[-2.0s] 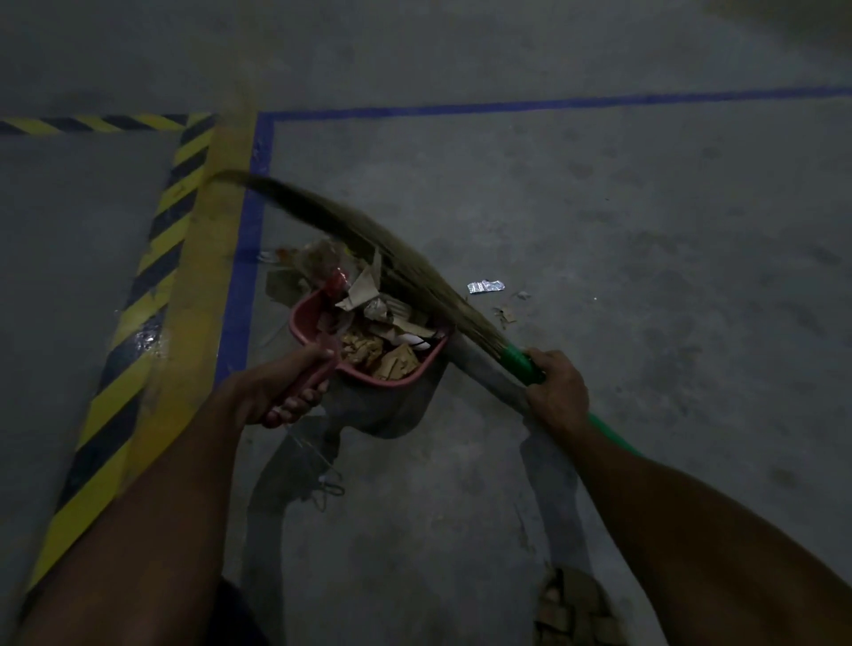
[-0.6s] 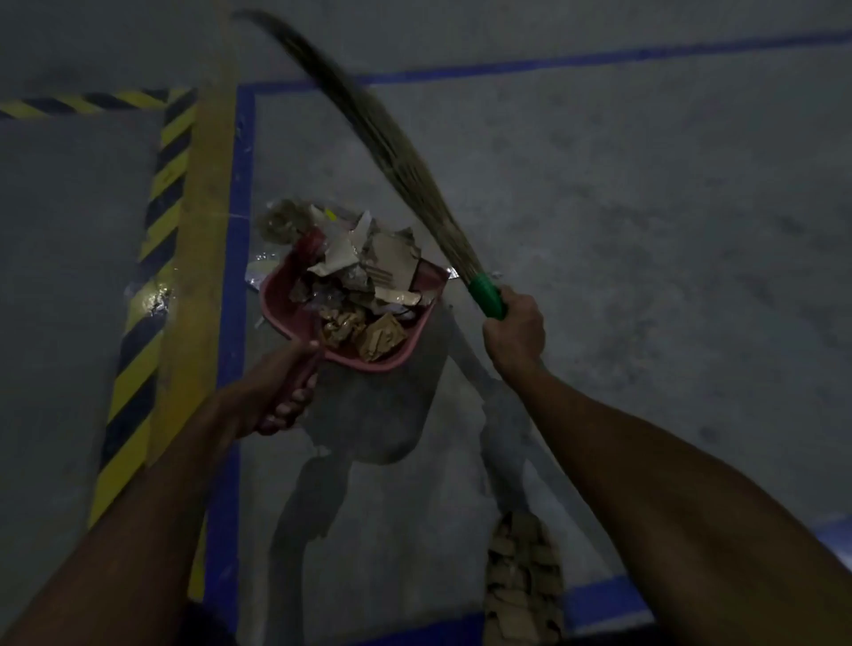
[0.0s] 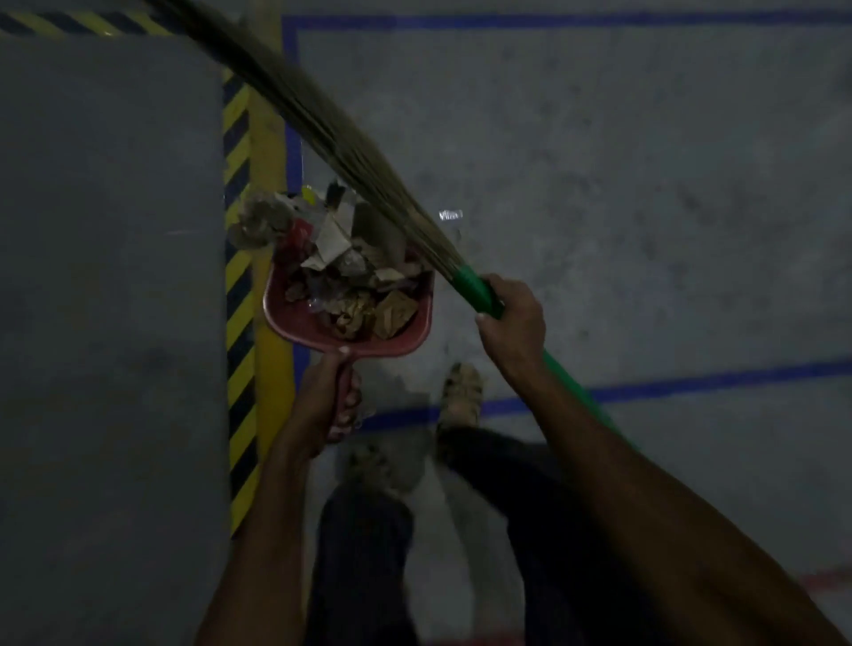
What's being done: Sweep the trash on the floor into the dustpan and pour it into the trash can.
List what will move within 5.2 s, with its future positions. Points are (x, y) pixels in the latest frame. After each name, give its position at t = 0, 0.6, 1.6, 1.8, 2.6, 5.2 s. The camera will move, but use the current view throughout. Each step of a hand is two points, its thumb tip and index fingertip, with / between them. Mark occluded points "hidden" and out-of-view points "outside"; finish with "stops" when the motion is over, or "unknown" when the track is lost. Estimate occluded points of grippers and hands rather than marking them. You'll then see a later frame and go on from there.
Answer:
red plastic dustpan: (349, 304) outside hidden hidden outside outside
grass broom with green handle: (419, 233) (418, 437) hidden hidden outside outside
heap of cardboard, paper and plastic trash: (339, 260) (204, 338) outside outside outside outside
left hand: (349, 349)/(354, 388) outside unknown
right hand: (483, 323)/(483, 281) (665, 570)/(623, 454) unknown

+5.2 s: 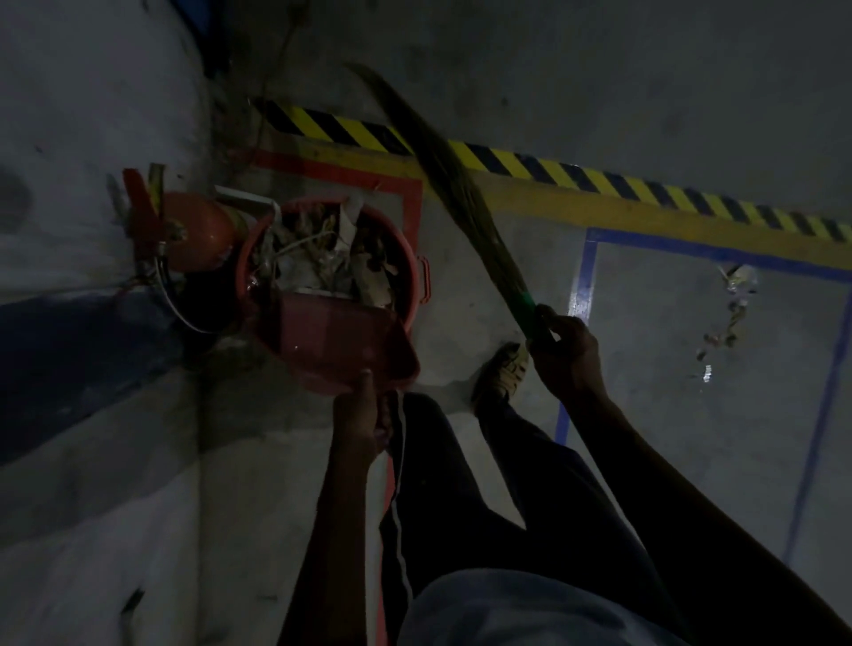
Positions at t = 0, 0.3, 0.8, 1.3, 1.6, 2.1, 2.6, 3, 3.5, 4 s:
red plastic dustpan: (343, 344) (376, 303) (466, 293) (691, 328) (795, 362) (816, 398) (846, 451) outside outside outside
grass broom with green handle: (495, 260) (506, 261) (525, 289) (664, 373) (689, 427) (741, 439) (752, 481) (768, 495) (753, 479) (809, 471)
left hand: (367, 368)/(383, 397) (397, 340)/(412, 377) (478, 346)/(488, 380) (667, 373)/(671, 407) (772, 401)/(756, 429) (792, 427)/(787, 450) (823, 472)/(815, 492) (841, 486)/(841, 508) outside/(848, 501) outside
right hand: (535, 339)/(543, 310) (527, 329)/(535, 300) (547, 343)/(550, 326) (665, 423)/(665, 414) (697, 446)/(688, 438) (734, 478)/(729, 471) (747, 513)/(745, 507) (748, 539)/(754, 531) (739, 511)/(736, 506) (796, 502)/(789, 496)

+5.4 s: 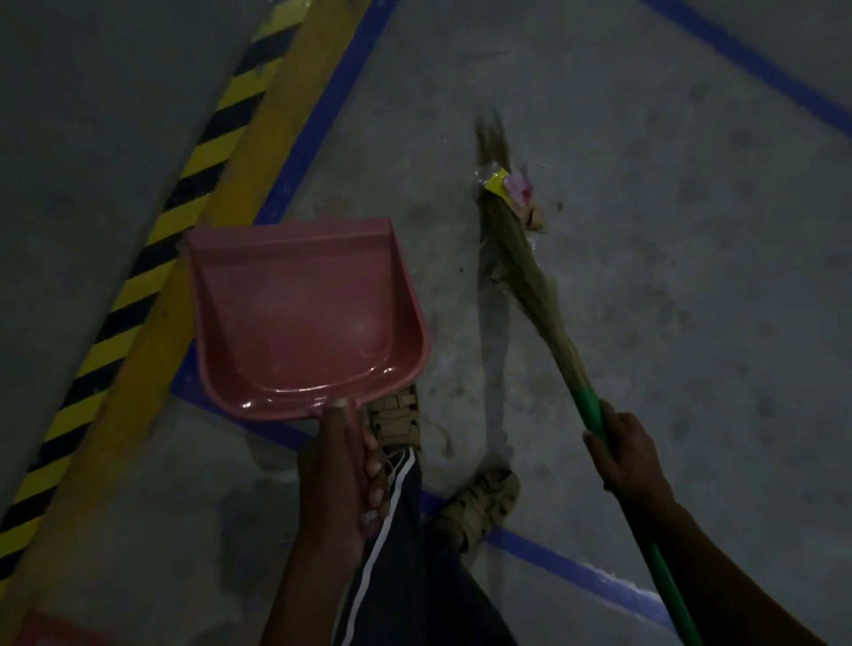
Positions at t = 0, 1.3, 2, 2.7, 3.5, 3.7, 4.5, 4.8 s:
red plastic dustpan: (306, 320) (520, 392) (473, 417) (430, 332) (512, 308) (531, 320) (564, 353) (609, 316)
grass broom with green handle: (562, 349) (572, 409) (629, 402) (550, 299) (611, 411) (579, 420) (670, 415) (683, 410)
small pile of wrappers and cardboard scraps: (514, 200) (772, 309) (719, 294) (673, 274) (719, 301) (731, 309) (747, 289) (739, 274)
left hand: (339, 396)/(371, 439) (516, 469)/(532, 519) (476, 490)/(494, 537) (437, 394)/(451, 436) (506, 367)/(509, 405) (519, 380)/(520, 417) (549, 412)/(545, 449) (585, 375)/(578, 413)
right hand: (586, 432)/(601, 407) (584, 488)/(591, 455) (624, 480)/(645, 453) (547, 341)/(553, 342) (590, 481)/(613, 465) (576, 499)/(591, 478) (636, 499)/(663, 480) (643, 495)/(676, 478)

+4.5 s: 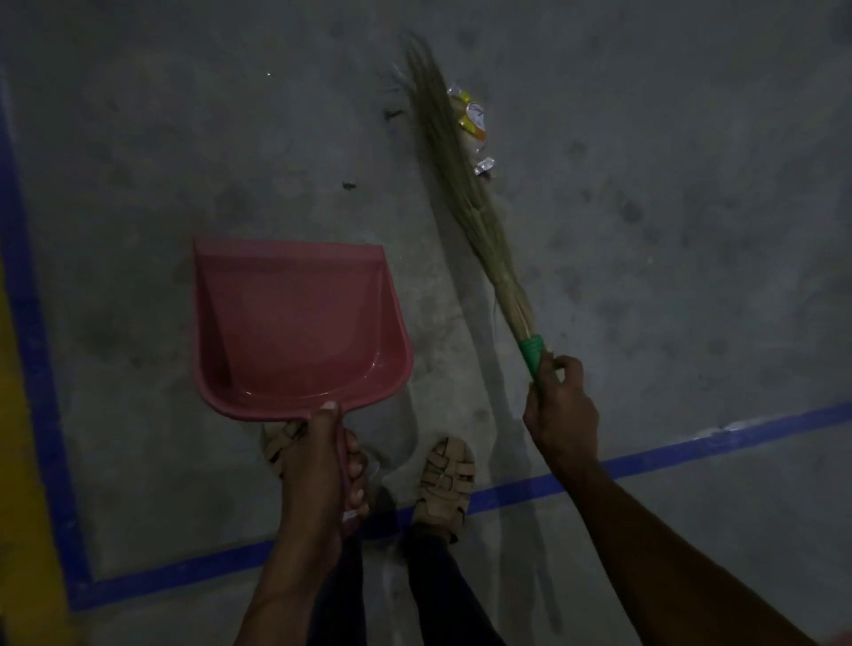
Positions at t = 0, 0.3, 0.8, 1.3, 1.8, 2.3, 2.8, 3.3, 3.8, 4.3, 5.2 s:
red plastic dustpan: (300, 330) (313, 261) (379, 238) (416, 230) (413, 206) (382, 220) (324, 249) (324, 224) (328, 230) (300, 261) (236, 300)
grass broom with green handle: (510, 293) (517, 280) (548, 240) (536, 239) (498, 263) (476, 273) (467, 219) (452, 187) (422, 280) (419, 247) (375, 218)
small pile of wrappers and cardboard scraps: (471, 131) (471, 120) (471, 120) (471, 120) (451, 147) (403, 180) (370, 131) (365, 119) (314, 188) (299, 213) (267, 225)
left hand: (328, 398)/(351, 437) (335, 336)/(353, 379) (368, 283)/(364, 317) (392, 265)/(388, 292) (381, 228)/(369, 257) (358, 252)/(346, 281) (303, 300)/(307, 330) (299, 263)/(294, 292) (302, 267)/(298, 298) (287, 316)/(292, 349) (220, 350)/(217, 382)
right hand: (533, 394)/(545, 358) (532, 386)/(551, 348) (529, 329)/(559, 292) (533, 325)/(551, 290) (522, 349)/(531, 312) (518, 360)/(521, 328) (499, 308)/(504, 270) (494, 270)/(497, 233) (479, 342)/(473, 305) (461, 326)/(461, 288) (424, 287)/(421, 255)

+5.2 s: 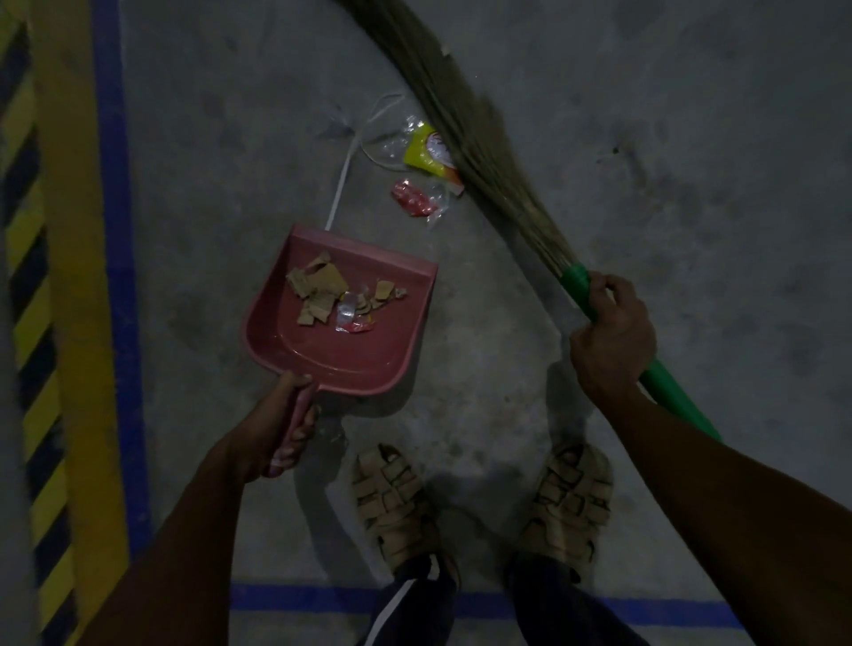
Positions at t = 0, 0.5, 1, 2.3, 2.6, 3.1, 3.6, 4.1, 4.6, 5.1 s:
red plastic dustpan: (341, 314) (305, 345) (294, 378) (390, 309) (510, 273) (551, 264) (530, 276) (504, 284) (466, 307) (439, 326)
grass broom with green handle: (532, 224) (477, 263) (461, 265) (582, 331) (719, 351) (801, 314) (659, 334) (663, 334) (580, 375) (591, 342)
small pile of wrappers and cardboard scraps: (393, 220) (342, 265) (330, 280) (390, 291) (494, 256) (522, 251) (510, 265) (483, 276) (447, 293) (428, 314)
left hand: (313, 376)/(305, 424) (269, 407)/(258, 460) (267, 442)/(259, 493) (358, 388)/(355, 441) (458, 348)/(445, 404) (497, 327)/(486, 373) (485, 327)/(473, 369) (451, 334)/(438, 375) (418, 355)/(405, 397) (394, 380)/(380, 427)
right hand: (588, 331)/(590, 285) (537, 346)/(539, 306) (531, 350)/(528, 307) (662, 451)/(664, 383) (775, 495)/(798, 424) (786, 450)/(842, 392) (708, 453)/(726, 405) (707, 451)/(722, 403) (657, 477)/(656, 424) (649, 450)/(658, 402)

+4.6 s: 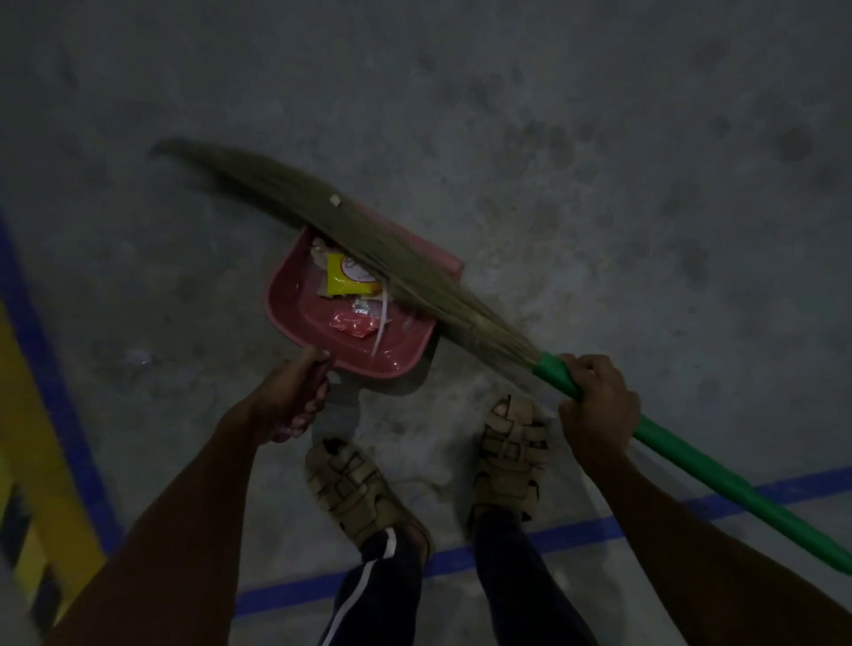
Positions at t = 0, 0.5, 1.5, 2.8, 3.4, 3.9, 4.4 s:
red plastic dustpan: (362, 296) (343, 318) (285, 408) (181, 463) (177, 471) (188, 480) (83, 546)
grass broom with green handle: (493, 333) (492, 300) (418, 309) (310, 374) (296, 350) (292, 397) (268, 339)
small pile of wrappers and cardboard scraps: (354, 284) (342, 308) (288, 394) (193, 441) (193, 454) (206, 455) (117, 497)
left hand: (326, 351)/(319, 394) (311, 379)/(304, 427) (270, 479)/(268, 532) (190, 519)/(207, 556) (195, 534)/(214, 569) (210, 541)/(228, 583) outside
right hand: (573, 411)/(566, 363) (558, 389)/(562, 342) (491, 389)/(490, 342) (392, 386)/(364, 354) (375, 390)/(362, 353) (381, 430)/(371, 395) (420, 450)/(383, 375)

